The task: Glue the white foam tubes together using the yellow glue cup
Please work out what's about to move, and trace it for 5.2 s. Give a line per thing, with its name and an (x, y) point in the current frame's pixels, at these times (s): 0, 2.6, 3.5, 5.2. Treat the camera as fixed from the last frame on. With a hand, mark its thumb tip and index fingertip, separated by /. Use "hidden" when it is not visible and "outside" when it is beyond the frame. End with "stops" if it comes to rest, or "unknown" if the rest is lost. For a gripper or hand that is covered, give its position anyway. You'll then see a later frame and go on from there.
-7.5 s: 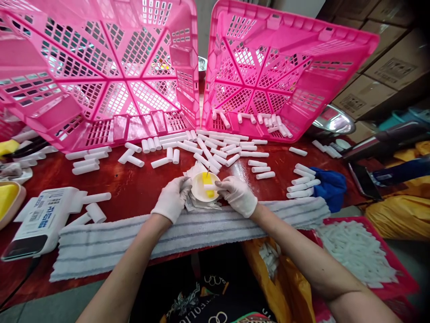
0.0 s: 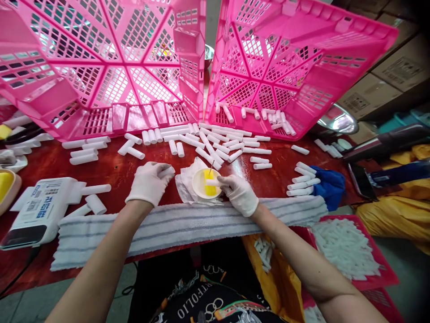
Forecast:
white foam tube: (263, 166) (255, 178) (212, 182) (229, 220)
short white foam tube: (173, 147) (173, 162) (179, 180) hidden
left hand: (173, 172)/(170, 168) (183, 162)/(178, 156) (185, 180)/(181, 174) (219, 204)/(224, 212)
right hand: (220, 184)/(216, 180) (259, 177)/(255, 172) (219, 183)/(216, 179) (238, 208)/(237, 218)

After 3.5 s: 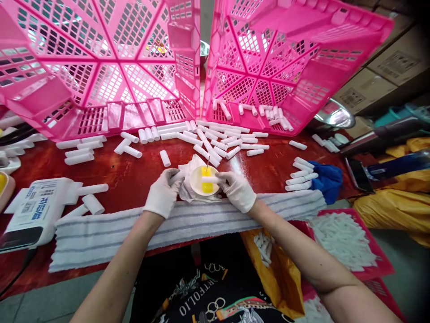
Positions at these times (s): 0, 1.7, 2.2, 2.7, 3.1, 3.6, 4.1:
white foam tube: (211, 179) (230, 219) hidden hidden hidden hidden hidden
short white foam tube: (165, 158) (165, 158) (159, 165) (153, 173) (181, 176) (182, 177) (179, 185)
white foam tube: (255, 153) (255, 153) (255, 153) (249, 164) (211, 176) (211, 182) (213, 186)
left hand: (183, 178)/(179, 172) (218, 200)/(223, 209) (137, 171)/(112, 163) (159, 174)/(155, 170) (188, 175)/(187, 169) (188, 178)/(187, 171) (186, 186)/(181, 179)
right hand: (218, 180)/(215, 176) (237, 204)/(236, 214) unknown

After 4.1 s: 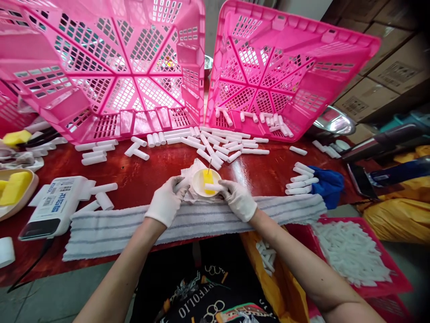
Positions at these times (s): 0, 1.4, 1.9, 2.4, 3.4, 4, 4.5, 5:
short white foam tube: (182, 184) (235, 223) hidden hidden hidden hidden hidden hidden
white foam tube: (214, 188) (243, 219) (290, 252) hidden hidden hidden hidden hidden
short white foam tube: (141, 154) (141, 154) (142, 156) (151, 159) (184, 184) (178, 188) (200, 196) (207, 203)
white foam tube: (234, 156) (234, 156) (234, 156) (233, 161) (213, 183) (210, 192) (220, 192) (224, 200)
left hand: (188, 186)/(184, 180) (233, 205)/(237, 220) (147, 165)/(153, 153) (155, 161)/(155, 157) (190, 186)/(190, 177) (189, 187)/(181, 181) (209, 201)/(206, 188) (213, 205)/(211, 195)
right hand: (218, 191)/(216, 182) (254, 206)/(250, 220) unknown

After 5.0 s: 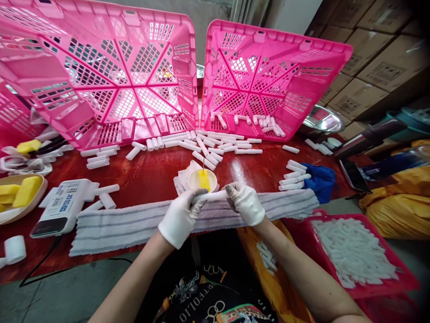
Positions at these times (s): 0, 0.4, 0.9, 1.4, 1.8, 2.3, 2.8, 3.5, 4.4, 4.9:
white foam tube: (218, 196) (226, 211) hidden hidden hidden hidden hidden hidden hidden hidden
short white foam tube: (107, 189) (107, 189) (131, 184) (151, 179) (167, 177) (171, 178) (180, 184) (185, 189) (210, 211) hidden
white foam tube: (243, 152) (243, 152) (243, 152) (224, 165) (207, 176) (208, 182) (207, 186) (212, 184) (222, 212) (274, 237)
left hand: (206, 199)/(205, 191) (217, 201)/(222, 212) (123, 184)/(123, 174) (148, 183)/(152, 173) (167, 175)/(160, 169) (175, 179)/(171, 175) (186, 183)/(185, 180) (192, 190)/(189, 183) (212, 195)/(218, 212) (137, 191)/(125, 189)
right hand: (225, 184)/(225, 195) (235, 196)/(232, 206) unknown

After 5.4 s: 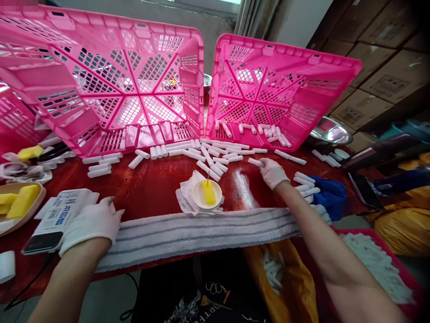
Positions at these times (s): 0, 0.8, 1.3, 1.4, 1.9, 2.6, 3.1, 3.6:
white foam tube: (255, 162) (212, 189) (211, 192) (212, 195) (211, 198) (223, 201) (224, 200) (215, 197)
short white foam tube: hidden (167, 191) (176, 193) (178, 191) (184, 196) (200, 210) (201, 210) (189, 204)
left hand: (124, 205)/(115, 198) (172, 189)/(166, 185) (181, 192)/(177, 190) (182, 192)/(178, 189) (189, 196)/(185, 192) (208, 209)/(205, 204) (210, 210)/(205, 204) (197, 204)/(194, 199)
right hand: (255, 167)/(255, 164) (217, 190)/(213, 184) (216, 195)/(213, 192) (216, 198)/(213, 192) (216, 200)/(214, 195) (233, 192)/(231, 203) (232, 191)/(228, 193) (220, 198)/(219, 191)

